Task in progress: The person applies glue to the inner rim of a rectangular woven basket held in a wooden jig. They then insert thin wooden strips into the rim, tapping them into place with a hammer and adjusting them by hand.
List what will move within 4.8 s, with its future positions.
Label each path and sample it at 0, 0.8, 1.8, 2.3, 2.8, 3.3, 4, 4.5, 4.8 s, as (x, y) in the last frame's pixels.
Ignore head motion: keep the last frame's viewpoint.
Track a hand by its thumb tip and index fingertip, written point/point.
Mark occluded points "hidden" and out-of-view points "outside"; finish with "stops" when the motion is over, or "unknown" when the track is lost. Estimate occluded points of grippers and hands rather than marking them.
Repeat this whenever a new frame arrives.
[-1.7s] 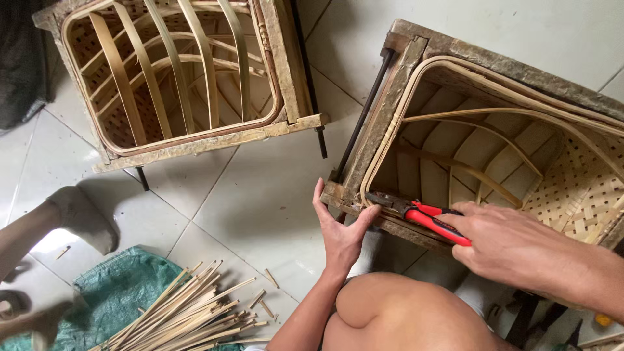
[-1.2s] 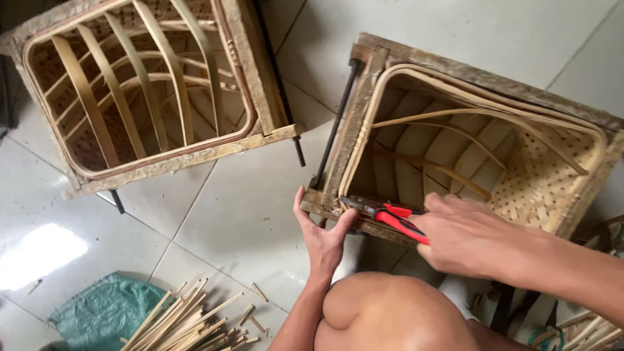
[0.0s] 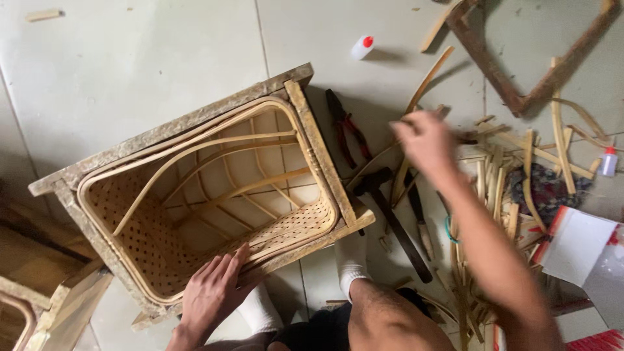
woven basket in wooden jig: (207, 195) (201, 199) (191, 195) (201, 191) (201, 187) (175, 204) (193, 197) (216, 194) (209, 193)
long bamboo strip: hidden hidden hidden (215, 185) (225, 192) (220, 202) (236, 193) (168, 208) (217, 184)
curved tapered bamboo strip: (421, 90) (387, 81) stops
left hand: (243, 276)/(241, 242) (252, 276)/(237, 238) (180, 250)/(139, 242) (123, 260)/(82, 262) (124, 266)/(83, 267) (119, 273)/(69, 278) (134, 280)/(100, 261) (140, 274)/(106, 268) (142, 230)/(76, 227)
right hand: (398, 133)/(408, 130) (419, 145)/(428, 139) (225, 97)/(194, 50) (55, 231)/(26, 220) (91, 246)/(73, 238) (105, 270)/(95, 267) (126, 267)/(121, 257) (170, 227)/(162, 210) (412, 119)/(402, 132)

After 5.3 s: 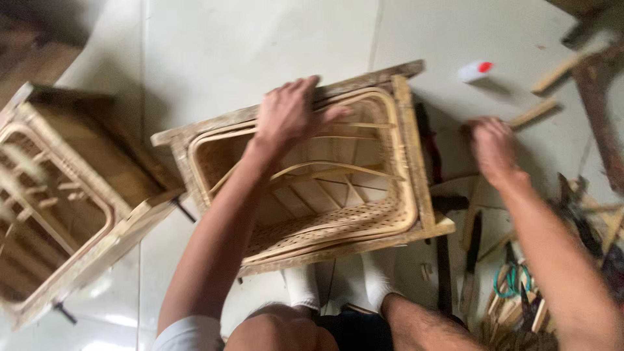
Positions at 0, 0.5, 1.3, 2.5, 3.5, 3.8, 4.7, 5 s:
woven basket in wooden jig: (304, 171) (320, 180) (310, 171) (307, 177) (310, 168) (293, 167) (310, 167) (304, 175)
curved tapered bamboo strip: (512, 124) (466, 186) (403, 179) (402, 191) (392, 156) stops
wide bamboo strip: (472, 213) (472, 213) (472, 213) (472, 213) (535, 187) (458, 185) (349, 174) (348, 183)
left hand: (347, 114)/(312, 88) (351, 111)/(312, 88) (340, 245)/(347, 223) (343, 107)/(362, 77) (336, 112)/(296, 85) (323, 201)/(312, 164) (323, 259)/(326, 234) (315, 140)/(309, 102)
right hand: (478, 132)/(473, 135) (485, 86)/(486, 72) (394, 109)/(394, 88) (371, 121)/(372, 102) (553, 139)/(556, 143) (472, 110)/(461, 104) (352, 119)/(349, 95) (336, 126)/(335, 105)

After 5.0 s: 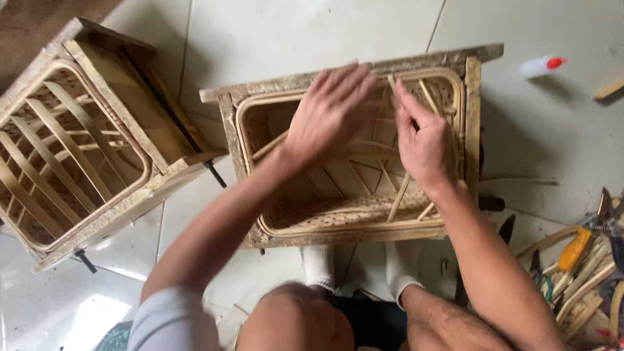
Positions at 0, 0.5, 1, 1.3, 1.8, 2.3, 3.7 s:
woven basket in wooden jig: (351, 151) (339, 143) (327, 139) (350, 137) (361, 138) (359, 142) (340, 135)
wide bamboo strip: (406, 161) (404, 172) (405, 135) stops
thin bamboo strip: (517, 180) (517, 180) (517, 180) (518, 172) (545, 225) (375, 145) (366, 156)
left hand: (366, 118)/(371, 76) (356, 88)/(390, 64) (341, 103)/(363, 71) (326, 238)/(332, 206) (332, 238)/(339, 216) (329, 238)/(338, 216) (293, 177)/(291, 145)
right hand: (395, 104)/(397, 82) (385, 96)/(381, 85) (450, 143)/(448, 131) (539, 172)/(536, 188) (527, 134)/(530, 110) (376, 112)/(380, 85) (546, 218)/(537, 207)

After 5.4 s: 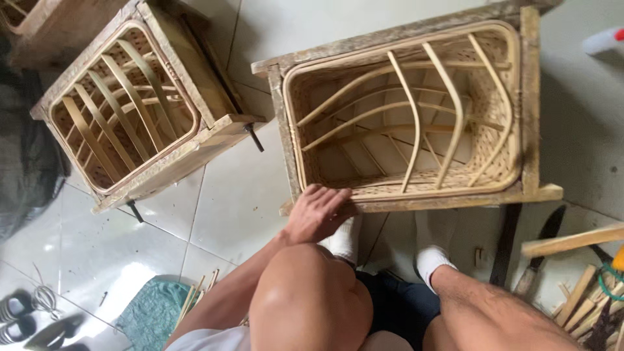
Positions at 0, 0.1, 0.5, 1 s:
left hand: (352, 213)/(349, 188) (350, 212)/(347, 189) (344, 209)/(349, 184) (342, 177)/(346, 146)

